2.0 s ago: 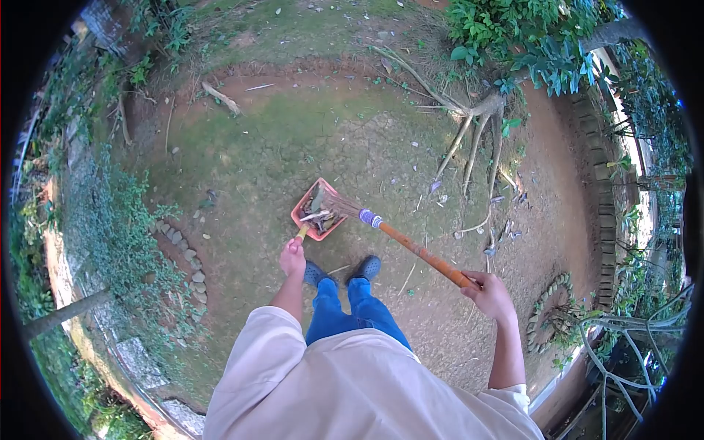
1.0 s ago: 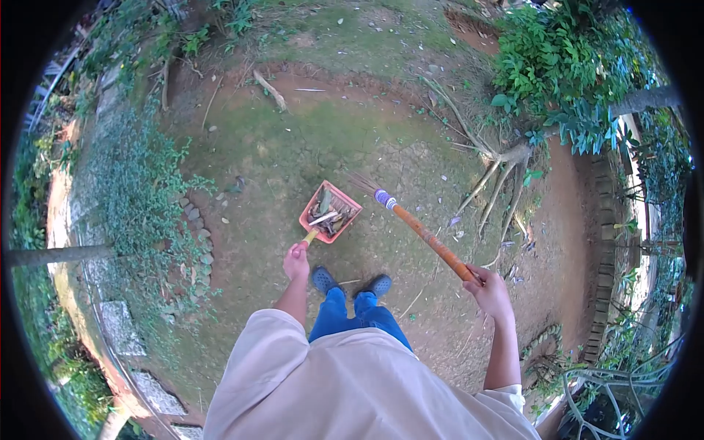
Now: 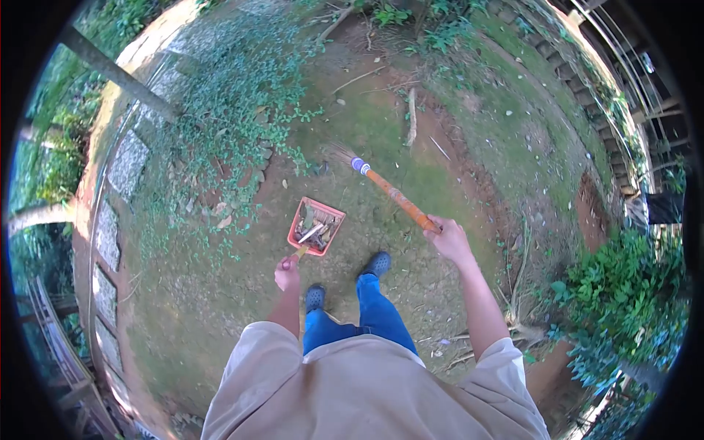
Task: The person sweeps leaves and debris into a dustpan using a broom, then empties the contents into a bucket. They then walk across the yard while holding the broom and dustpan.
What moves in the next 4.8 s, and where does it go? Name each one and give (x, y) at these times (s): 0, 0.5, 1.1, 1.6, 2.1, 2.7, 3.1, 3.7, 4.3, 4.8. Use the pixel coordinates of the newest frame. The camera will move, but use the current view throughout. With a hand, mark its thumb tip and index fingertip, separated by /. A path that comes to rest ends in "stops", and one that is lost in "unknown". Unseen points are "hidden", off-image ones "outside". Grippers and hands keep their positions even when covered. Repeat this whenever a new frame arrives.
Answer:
broom with orange bamboo handle: (385, 187) (388, 190) (356, 152) (359, 201) (338, 185) (315, 203) (326, 209) (322, 228) (341, 221) (330, 229)
orange dustpan with yellow handle: (315, 228) (315, 218) (302, 224) (299, 231) (288, 240) (284, 247) (282, 249) (285, 253) (288, 255) (281, 270)
pile of dry leaves and twigs: (313, 230) (314, 220) (302, 226) (300, 233) (288, 242) (284, 249) (283, 251) (285, 256) (289, 257) (281, 272)
left hand: (293, 262)/(285, 260) (297, 260)/(290, 258) (293, 264)/(287, 264) (292, 270)/(285, 269) (284, 279)/(278, 277) (283, 282)/(277, 282) (282, 285)/(276, 284) (282, 288)/(276, 287) (285, 293)/(277, 290) (276, 305)/(269, 304)
right hand: (428, 233)/(432, 217) (458, 214)/(454, 201) (413, 181)/(410, 164) (432, 211)/(428, 198) (403, 205)/(399, 189) (372, 211)/(364, 198) (398, 223)/(391, 205) (382, 238)/(374, 221) (414, 246)/(410, 226) (394, 254)/(391, 236)

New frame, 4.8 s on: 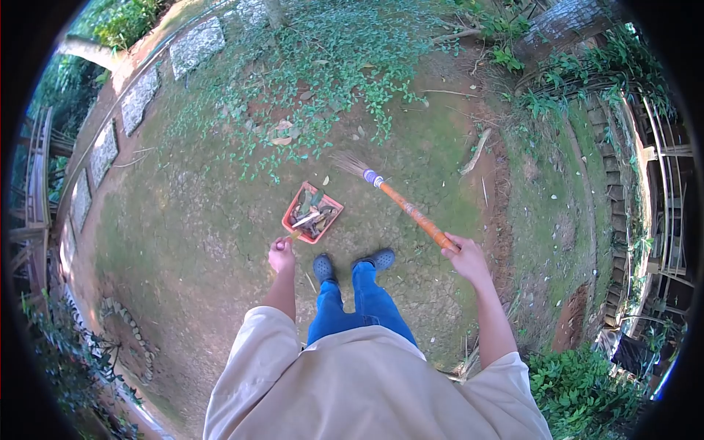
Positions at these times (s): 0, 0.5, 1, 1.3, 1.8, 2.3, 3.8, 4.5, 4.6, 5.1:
broom with orange bamboo handle: (398, 200) (379, 234) (372, 202) (363, 227) (376, 223) (352, 213) (471, 388) outside outside outside
orange dustpan with yellow handle: (311, 213) (303, 217) (305, 219) (303, 220) (300, 223) (294, 229) (383, 280) (407, 372) (403, 378) (399, 406)
pile of dry leaves and twigs: (310, 216) (303, 220) (304, 221) (303, 222) (300, 225) (293, 230) (382, 280) (407, 371) (403, 377) (398, 405)
left hand: (287, 244)/(280, 240) (284, 245)/(277, 243) (284, 247)/(277, 243) (280, 250)/(273, 245) (276, 254)/(270, 249) (268, 256)/(263, 252) (335, 280)/(331, 271) (382, 352)/(385, 343) (387, 354)/(390, 346) (408, 383)/(411, 377)
right hand: (444, 252)/(447, 235) (446, 282)/(447, 263) (414, 252)/(417, 235) (416, 265)/(416, 248) (434, 277)/(436, 258) (398, 260)/(401, 243) (461, 425)/(468, 418) outside outside outside

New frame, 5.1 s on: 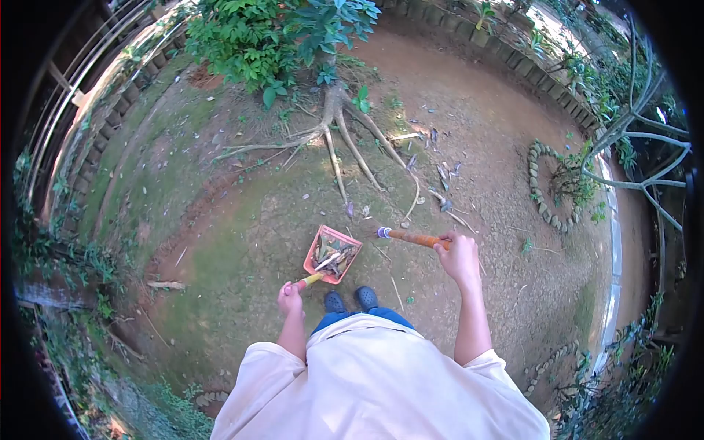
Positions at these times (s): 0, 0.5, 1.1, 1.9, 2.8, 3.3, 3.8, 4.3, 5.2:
broom with orange bamboo handle: (409, 236) (394, 244) (391, 228) (375, 221) (365, 226) (374, 227) (366, 205) (378, 224) (331, 219)
orange dustpan with yellow handle: (331, 255) (325, 258) (318, 249) (317, 244) (317, 247) (316, 248) (316, 249) (316, 249) (289, 269)
pile of dry leaves and twigs: (331, 257) (325, 259) (318, 251) (316, 244) (316, 248) (315, 249) (316, 249) (316, 249) (290, 270)
left hand: (294, 285)/(290, 282) (295, 281)/(291, 279) (293, 272)/(288, 269) (302, 268)/(298, 265) (303, 273)/(297, 270) (298, 276)/(292, 273) (299, 274)/(294, 271) (296, 279)/(292, 276) (271, 305)/(268, 304)
right hand: (439, 246)/(443, 238) (407, 258)/(415, 246) (403, 232)/(409, 226) (391, 236)/(393, 230) (381, 241)/(383, 236) (405, 235)/(409, 231) (382, 218)/(384, 213) (409, 232)/(414, 228) (357, 220)/(361, 217)

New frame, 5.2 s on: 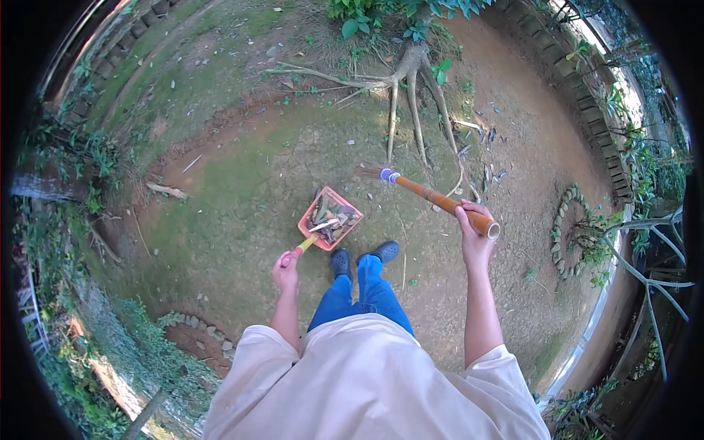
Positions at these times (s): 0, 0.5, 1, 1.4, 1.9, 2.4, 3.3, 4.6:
broom with orange bamboo handle: (428, 195) (409, 148) (427, 180) (463, 202) (513, 288) (550, 348) (580, 391) (606, 382)
orange dustpan with yellow handle: (329, 220) (329, 195) (328, 191) (334, 194) (389, 219) (478, 264) (568, 323) (599, 352)
pile of dry leaves and twigs: (329, 221) (329, 196) (328, 192) (334, 195) (388, 220) (477, 265) (568, 323) (599, 352)
left hand: (295, 254)/(291, 252) (300, 227)/(294, 223) (311, 220)/(304, 217) (310, 226)/(305, 223) (346, 236)/(341, 232) (450, 253)/(446, 245) (576, 296)/(574, 293) (609, 335)/(611, 331)
right hand: (458, 209)/(463, 207) (426, 163)/(433, 160) (463, 190)/(467, 188) (503, 233)/(507, 232) (533, 315)/(536, 316) (553, 362)/(554, 365) (578, 403)/(577, 406) (604, 386)/(604, 388)

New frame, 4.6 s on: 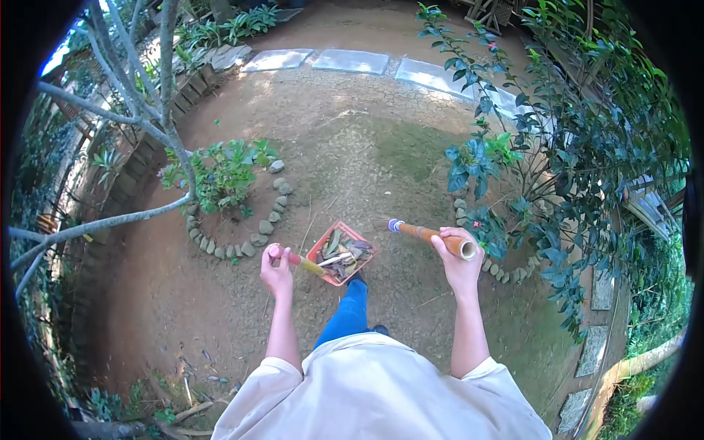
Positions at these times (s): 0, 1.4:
broom with orange bamboo handle: (425, 234) (373, 24)
orange dustpan with yellow handle: (339, 254) (327, 60)
pile of dry leaves and twigs: (340, 255) (328, 60)
left hand: (287, 250)/(277, 246) (301, 62)/(294, 62)
right hand: (436, 238)/(444, 235) (381, 22)/(384, 20)

